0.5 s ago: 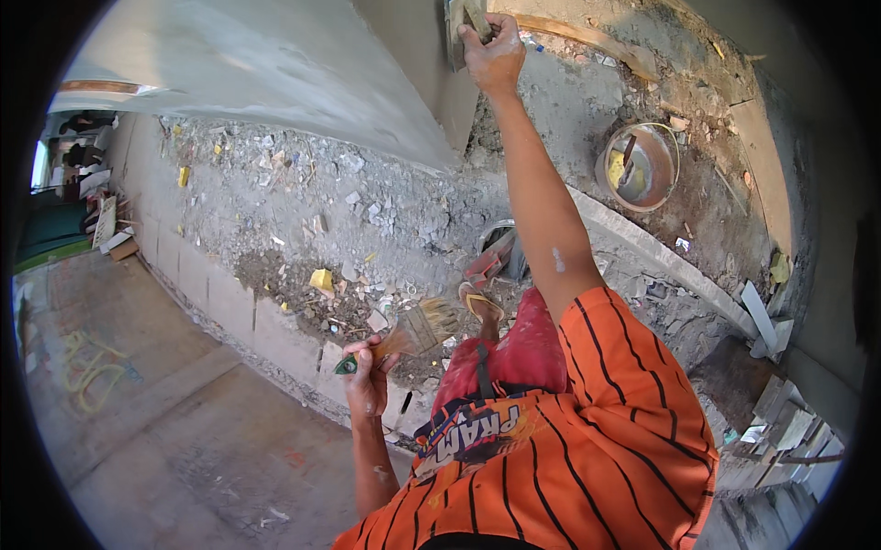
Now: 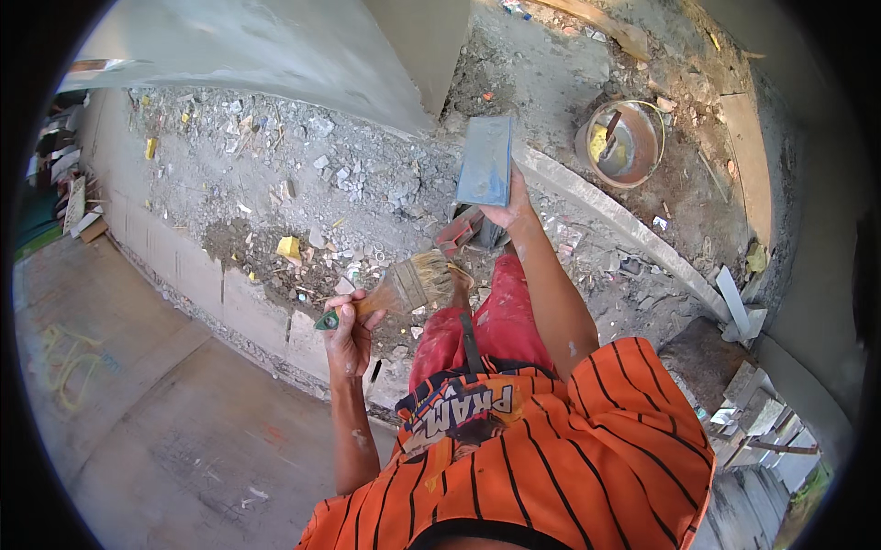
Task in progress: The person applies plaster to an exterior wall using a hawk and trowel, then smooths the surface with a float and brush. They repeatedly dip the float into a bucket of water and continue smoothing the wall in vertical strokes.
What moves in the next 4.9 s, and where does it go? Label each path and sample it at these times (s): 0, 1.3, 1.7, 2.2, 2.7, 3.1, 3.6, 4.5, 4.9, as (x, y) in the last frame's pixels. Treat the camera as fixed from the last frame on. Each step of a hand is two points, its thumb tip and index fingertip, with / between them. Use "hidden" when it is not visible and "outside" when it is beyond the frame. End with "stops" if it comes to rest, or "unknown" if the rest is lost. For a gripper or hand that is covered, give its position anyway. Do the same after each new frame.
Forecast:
blue plastering float with wooden handle: (486, 161) (572, 232) (526, 247) (515, 241) (553, 210) (637, 259) (639, 289) (567, 199) (497, 155)
wide paintbrush with green-tipped handle: (392, 291) (477, 305) (505, 289) (496, 251) (488, 234) (466, 221) (629, 176) (525, 217) (385, 301)
left hand: (347, 306)/(347, 298) (453, 326)/(450, 319) (505, 310)/(502, 306) (505, 266)/(504, 262) (491, 257)/(492, 251) (456, 233)/(454, 231) (627, 177)/(631, 173) (480, 224)/(477, 215) (369, 323)/(364, 321)
right hand: (508, 148)/(479, 145) (580, 227)/(573, 224) (531, 233)/(523, 240) (511, 227)/(504, 227) (558, 206)/(551, 195) (642, 258)/(640, 248) (647, 289)/(647, 280) (578, 183)/(556, 184) (506, 149)/(496, 141)

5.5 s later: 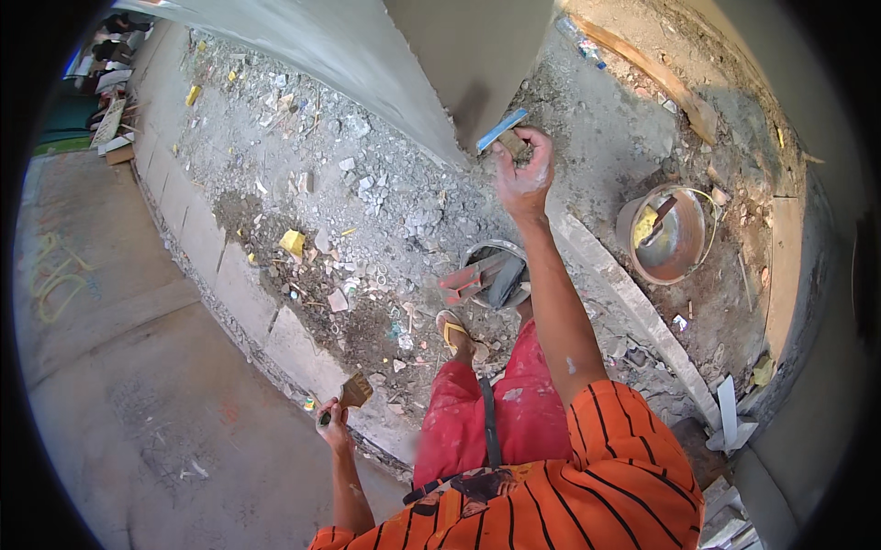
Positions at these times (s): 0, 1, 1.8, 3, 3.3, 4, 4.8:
blue plastering float with wooden handle: (504, 132) (521, 135) (484, 166) (508, 120) (478, 128) (515, 100) (467, 135)
wide paintbrush with green-tipped handle: (350, 395) (363, 406) (370, 414) (373, 408) stops
left hand: (335, 406)/(330, 404) (349, 413)/(344, 410) (356, 421)/(352, 419) (358, 416)/(354, 413) (361, 413)/(357, 411) stops
right hand: (499, 146)/(520, 132) (510, 145)/(533, 138) (480, 173)/(496, 167) (506, 120)/(525, 115) (480, 139)/(505, 131) (507, 92)/(529, 81) (484, 143)/(491, 133)

